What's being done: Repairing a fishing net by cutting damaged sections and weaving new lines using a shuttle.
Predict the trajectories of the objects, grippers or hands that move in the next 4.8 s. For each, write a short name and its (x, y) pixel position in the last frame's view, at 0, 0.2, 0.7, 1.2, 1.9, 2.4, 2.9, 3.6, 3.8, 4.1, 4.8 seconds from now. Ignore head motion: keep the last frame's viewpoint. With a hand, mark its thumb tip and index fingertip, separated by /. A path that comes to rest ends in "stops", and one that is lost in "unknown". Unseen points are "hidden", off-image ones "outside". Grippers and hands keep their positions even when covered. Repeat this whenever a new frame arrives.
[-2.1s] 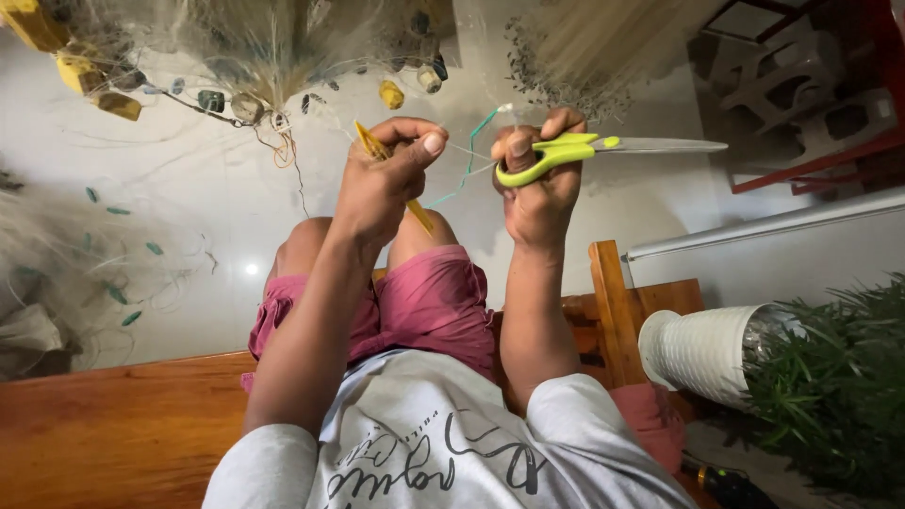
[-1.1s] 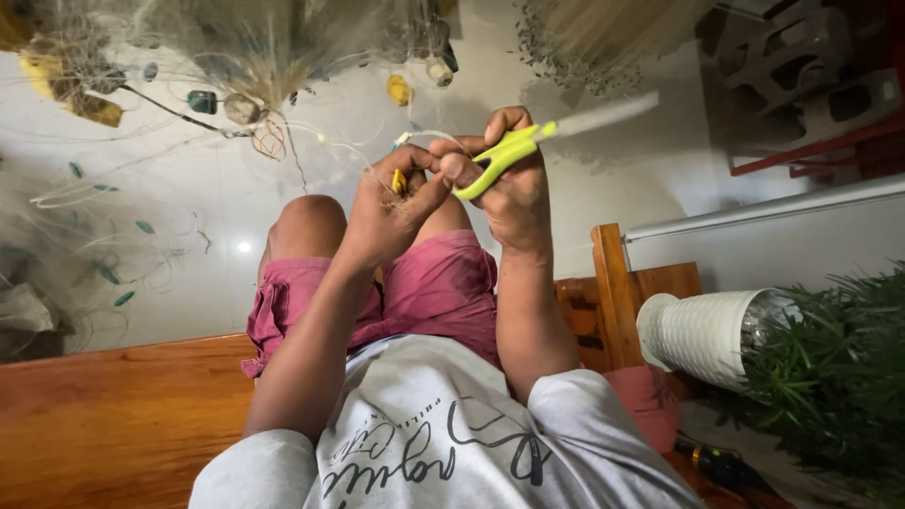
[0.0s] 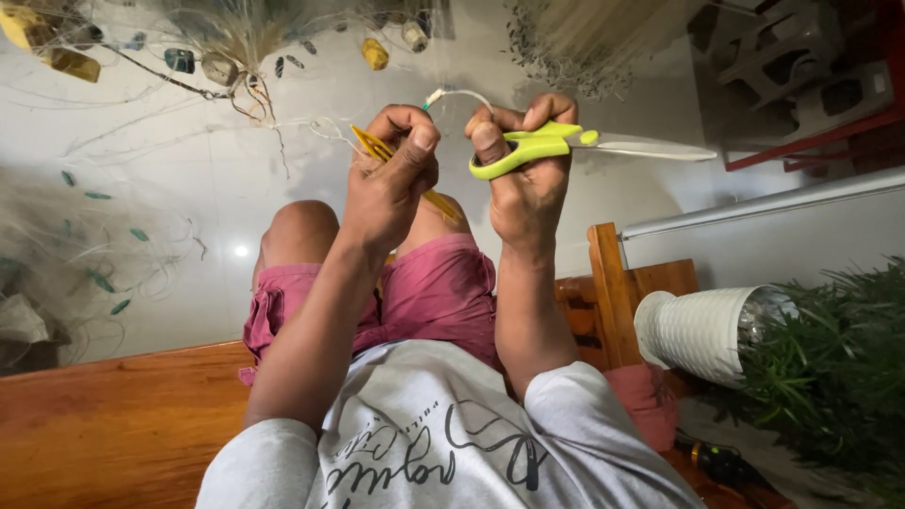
lime-green handled scissors: (566, 140) (561, 137) (537, 158) (563, 160) (549, 140) (561, 146) (556, 161) (598, 182) (563, 169) (550, 155) (538, 137)
yellow netting shuttle: (399, 168) (398, 168) (398, 199) (387, 181) (410, 199) (371, 184) (396, 160) (405, 173) (405, 177) (388, 174) (389, 177)
clear net line with teal cord: (436, 96) (438, 87) (443, 103) (471, 105) (439, 99) (479, 94) (482, 106) (381, 121) (392, 109) (384, 109) (402, 106)
left hand: (430, 132)/(429, 139) (433, 135)/(432, 141) (430, 164)/(436, 163) (459, 166)/(458, 152) (451, 165)/(444, 154) (426, 165)/(426, 163) (456, 132)/(454, 136) (457, 147)/(455, 139) (457, 143)/(458, 132) (442, 151)/(445, 144) (436, 152)/(437, 149)
right hand: (483, 128)/(527, 126) (478, 123)/(522, 121) (454, 151)/(500, 147) (477, 147)/(526, 147) (470, 148)/(508, 137) (482, 144)/(523, 143) (476, 154)/(520, 154) (509, 157)/(568, 146) (470, 154)/(532, 129) (460, 150)/(513, 123) (469, 130)/(513, 130)

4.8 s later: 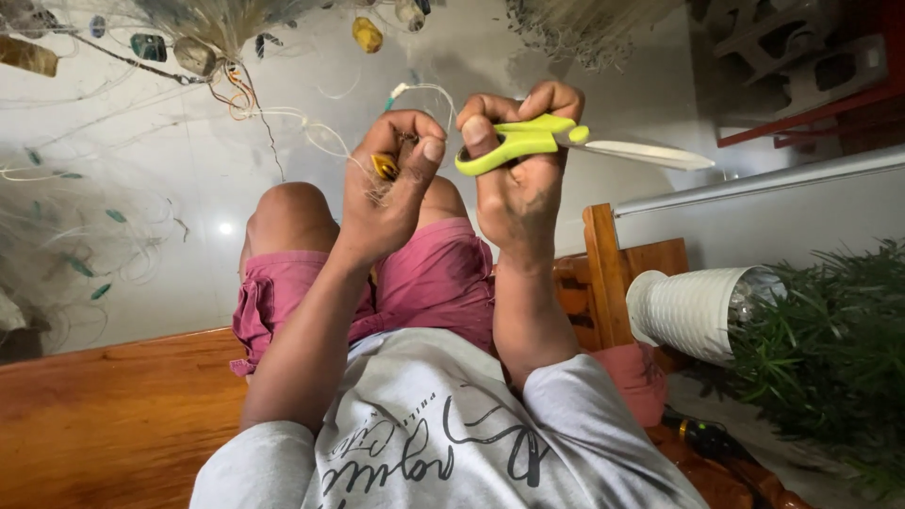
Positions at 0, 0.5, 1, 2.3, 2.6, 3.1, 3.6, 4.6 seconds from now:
lime-green handled scissors: (557, 136) (528, 166) (420, 315) stops
yellow netting shuttle: (385, 168) (367, 167) (361, 158) (375, 155) (364, 154) (372, 186) (349, 195) (346, 199)
clear net line with teal cord: (399, 91) (351, 112) (356, 87) (434, 123) (425, 158) (408, 124) (327, 128) (468, 129)
left hand: (435, 142)/(436, 137) (429, 137)/(425, 123) (414, 116)/(416, 105) (433, 132)/(438, 132) (414, 134)/(421, 134) (393, 168)/(398, 162) (364, 178)/(372, 173) (404, 182)/(377, 178)
right hand: (474, 120)/(522, 120) (479, 175)/(513, 153) (441, 300)/(436, 307) (466, 124)/(466, 129) (444, 159)/(437, 160) (452, 166)/(451, 166) (426, 136)/(418, 128) (427, 155)/(431, 157)

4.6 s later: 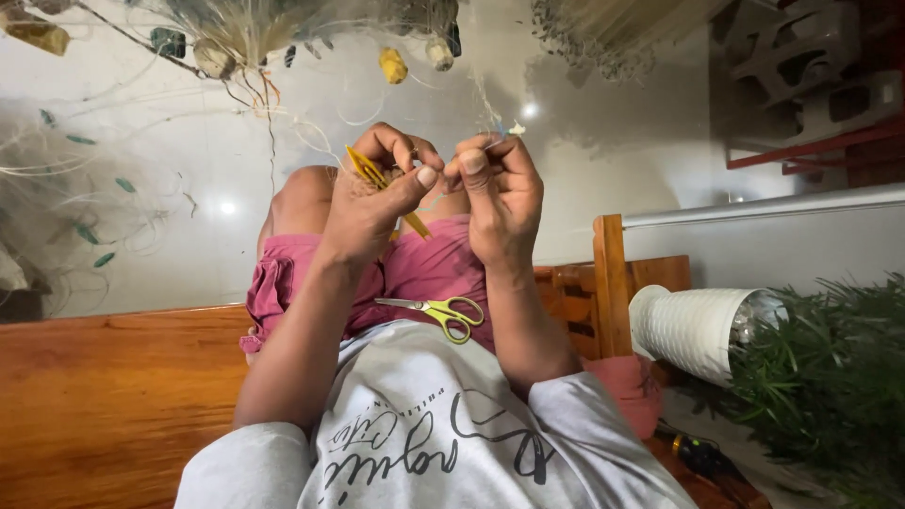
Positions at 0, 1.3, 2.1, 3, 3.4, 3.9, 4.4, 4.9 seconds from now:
yellow netting shuttle: (385, 189) (374, 186) (371, 191) (383, 192) (383, 192) (368, 194) (356, 178) (402, 181)
clear net line with teal cord: (512, 130) (498, 126) (352, 125) (381, 131) (398, 126) (351, 124) (500, 72) (588, 115)
left hand: (443, 177)/(416, 170) (435, 174)/(402, 166) (425, 173)/(404, 175) (436, 191)/(415, 182) (437, 194)/(424, 175) (413, 187)/(385, 173) (392, 163)/(374, 159) (463, 178)/(439, 169)
right hand: (469, 152)/(470, 155) (434, 156)/(468, 132) (425, 163)/(415, 146) (443, 195)/(445, 194) (462, 152)/(463, 149) (435, 164)/(431, 167) (482, 93)/(480, 74) (561, 122)/(555, 115)

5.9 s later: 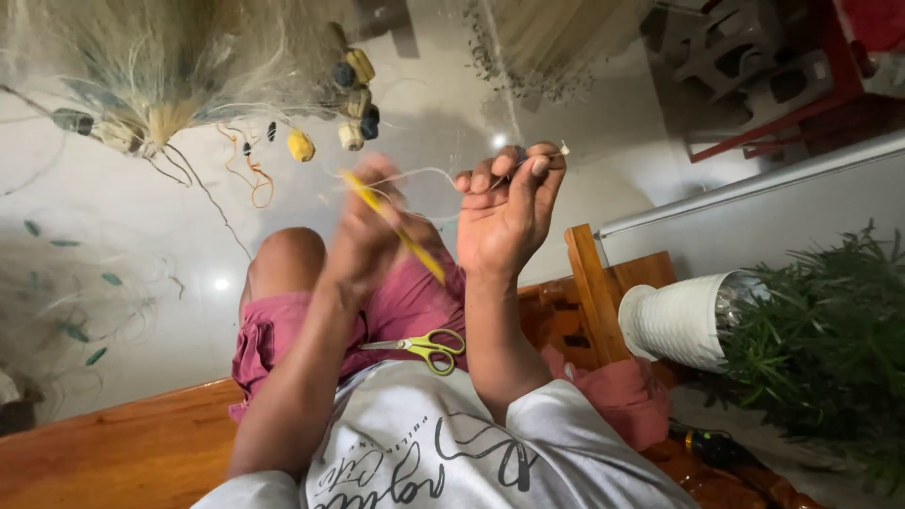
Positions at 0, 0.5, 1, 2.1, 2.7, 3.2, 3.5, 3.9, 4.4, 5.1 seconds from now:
yellow netting shuttle: (393, 223) (434, 177) (421, 173) (424, 202) (400, 214) (405, 204) (403, 202) (403, 216) (408, 217) (377, 205)
clear net line with teal cord: (561, 150) (582, 132) (588, 123) (594, 141) (430, 146) (455, 125) (456, 124) (493, 113) (482, 125) (484, 132)
left hand: (390, 216)/(384, 172) (457, 189)/(467, 117) (427, 136)/(424, 134) (486, 190)/(483, 178) (459, 194)/(453, 187) (444, 177)/(440, 174) (441, 167)/(440, 165) (437, 192)/(437, 187) (404, 195)/(409, 195) (436, 195)/(436, 184)
right hand: (541, 163)/(536, 153) (559, 145)/(550, 134) (565, 131)/(558, 127) (572, 146)/(563, 142) (461, 162)/(446, 160) (474, 154)/(457, 159) (463, 166)/(456, 164) (495, 154)/(486, 153) (463, 171)/(459, 171) (468, 171)/(461, 173)

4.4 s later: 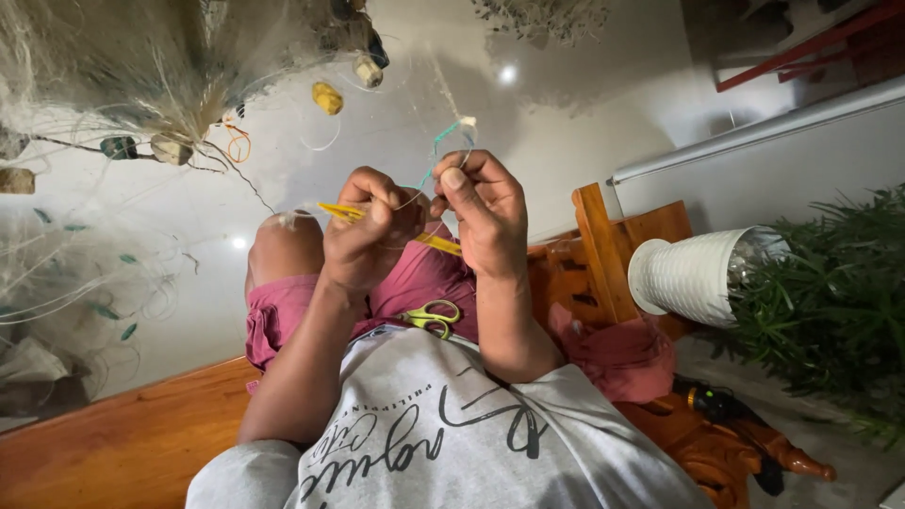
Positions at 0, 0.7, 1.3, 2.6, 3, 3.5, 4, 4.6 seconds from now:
yellow netting shuttle: (392, 229) (361, 211) (366, 217) (341, 239) (350, 252) (348, 257) (334, 225) (357, 235)
clear net line with teal cord: (465, 122) (470, 126) (441, 130) (406, 144) (377, 161) (345, 171) (358, 169) (376, 178)
left hand: (385, 207)/(391, 204) (422, 196)/(422, 184) (429, 194)/(425, 183) (404, 204)/(405, 196) (403, 206)/(402, 197) (400, 212)/(400, 208) (370, 200)/(386, 180) (389, 205)/(398, 204)
right hand: (447, 173)/(444, 171) (452, 174)/(446, 175) (442, 184)/(433, 191) (421, 201)/(418, 193) (417, 204)/(411, 195) (417, 190)/(407, 190) (404, 205)/(402, 208) (398, 174)/(371, 154)

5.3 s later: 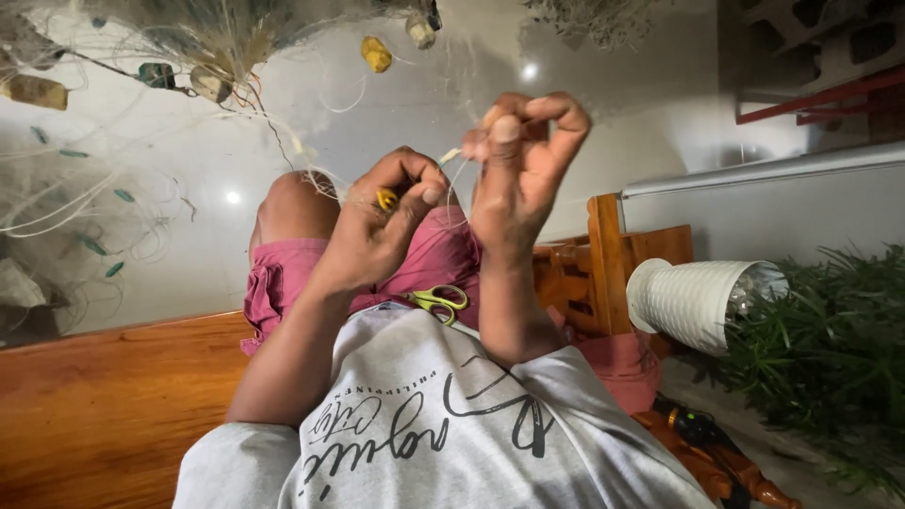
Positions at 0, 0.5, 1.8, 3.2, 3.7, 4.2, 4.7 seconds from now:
yellow netting shuttle: (386, 201) (376, 191) (399, 179) (398, 190) (402, 181) (391, 187) (387, 180)
clear net line with teal cord: (451, 156) (497, 100) (465, 139) (467, 164) (478, 158) (482, 159) (465, 182)
left hand: (432, 184)/(438, 190) (409, 167)/(417, 182) (476, 172)/(464, 148) (458, 177)/(446, 165) (462, 171)/(458, 168) (445, 162)/(441, 153) (436, 178)/(433, 174)
right hand: (505, 120)/(527, 116) (536, 84)/(543, 71) (474, 109)/(467, 113) (477, 139)/(473, 147) (493, 134)/(482, 139) (503, 119)/(493, 123) (474, 153)/(466, 146)

